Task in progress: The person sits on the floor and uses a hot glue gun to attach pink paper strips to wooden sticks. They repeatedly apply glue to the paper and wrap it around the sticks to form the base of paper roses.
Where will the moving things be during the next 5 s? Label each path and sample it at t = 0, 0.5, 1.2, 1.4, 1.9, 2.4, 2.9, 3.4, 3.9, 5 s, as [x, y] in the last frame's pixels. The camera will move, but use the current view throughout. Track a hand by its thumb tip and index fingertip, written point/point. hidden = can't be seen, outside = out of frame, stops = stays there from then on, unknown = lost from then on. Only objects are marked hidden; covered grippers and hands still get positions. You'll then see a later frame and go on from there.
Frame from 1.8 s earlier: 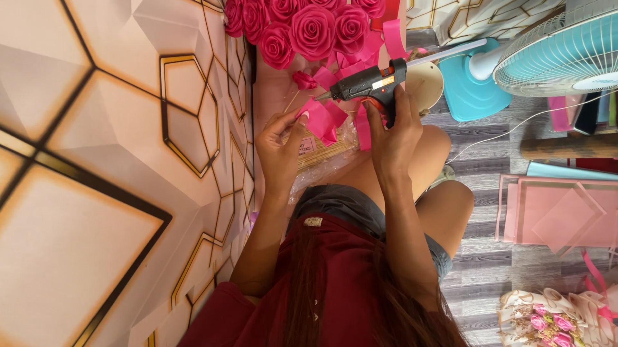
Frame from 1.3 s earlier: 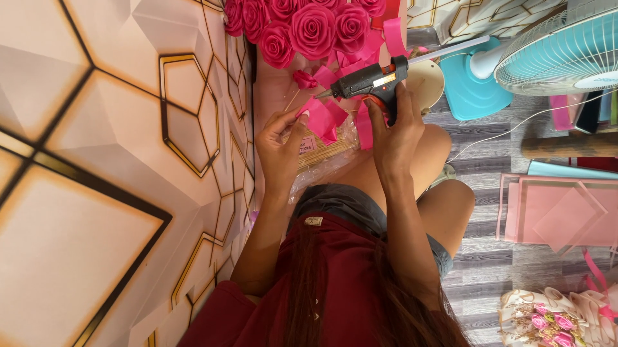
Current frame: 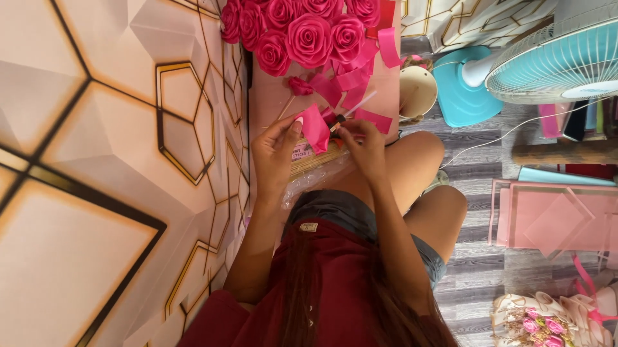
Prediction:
folded pink ribbon petal: [314, 128] [327, 136] [325, 144] [325, 144] [328, 143] [326, 145] [324, 150] [323, 153] [329, 145] [334, 137]
left hand: [300, 124]/[302, 114] [319, 130]/[321, 120] [313, 130]/[315, 122] [313, 130]/[317, 122] [319, 124]/[322, 117] [320, 123]/[321, 116] [318, 125]/[320, 121] [321, 128]/[322, 125] [327, 126]/[331, 115] [323, 130]/[329, 123]
right hand: [337, 130]/[344, 124] [326, 139]/[334, 113] [329, 141]/[328, 131] [330, 142]/[327, 132] [334, 139]/[328, 129] [334, 141]/[327, 137] [331, 146]/[323, 144] [333, 154]/[324, 147] [340, 139]/[351, 111] [346, 118]/[346, 119]

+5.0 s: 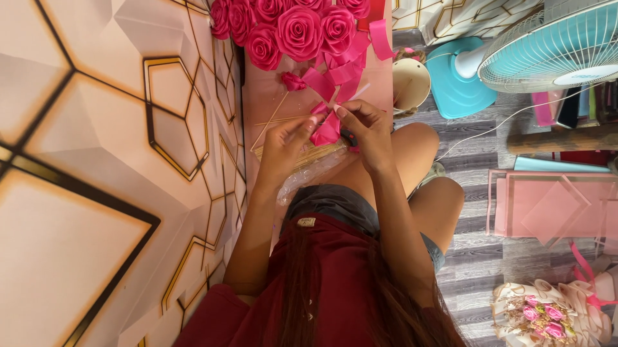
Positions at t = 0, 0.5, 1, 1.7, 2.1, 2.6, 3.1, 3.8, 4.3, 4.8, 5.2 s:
black hot glue gun: [328, 115] [328, 115] [328, 115] [331, 123] [344, 96] [336, 92] [335, 93] [344, 86] [325, 117] stops
folded pink ribbon petal: [326, 129] [332, 131] [318, 122] [289, 115] [294, 117] [299, 119] [299, 119] [295, 118] [302, 116] [320, 127] [320, 137]
left hand: [314, 122]/[320, 115] [265, 107]/[278, 133] [317, 125]/[319, 120] [289, 119]/[288, 111] [291, 120]/[292, 111] [295, 123]/[297, 112] [295, 124]/[298, 114] [293, 124]/[293, 114] [298, 121]/[296, 111] [316, 122]/[319, 113] [316, 128]/[321, 122]
right hand: [338, 110]/[338, 111] [343, 109]/[343, 111] [334, 105]/[331, 106] [335, 138]/[351, 121] [343, 117]/[359, 103] [336, 112]/[357, 96] [337, 114]/[357, 96] [343, 104]/[368, 90] [327, 110]/[330, 103] [325, 122]/[326, 109] [326, 135]/[326, 120]

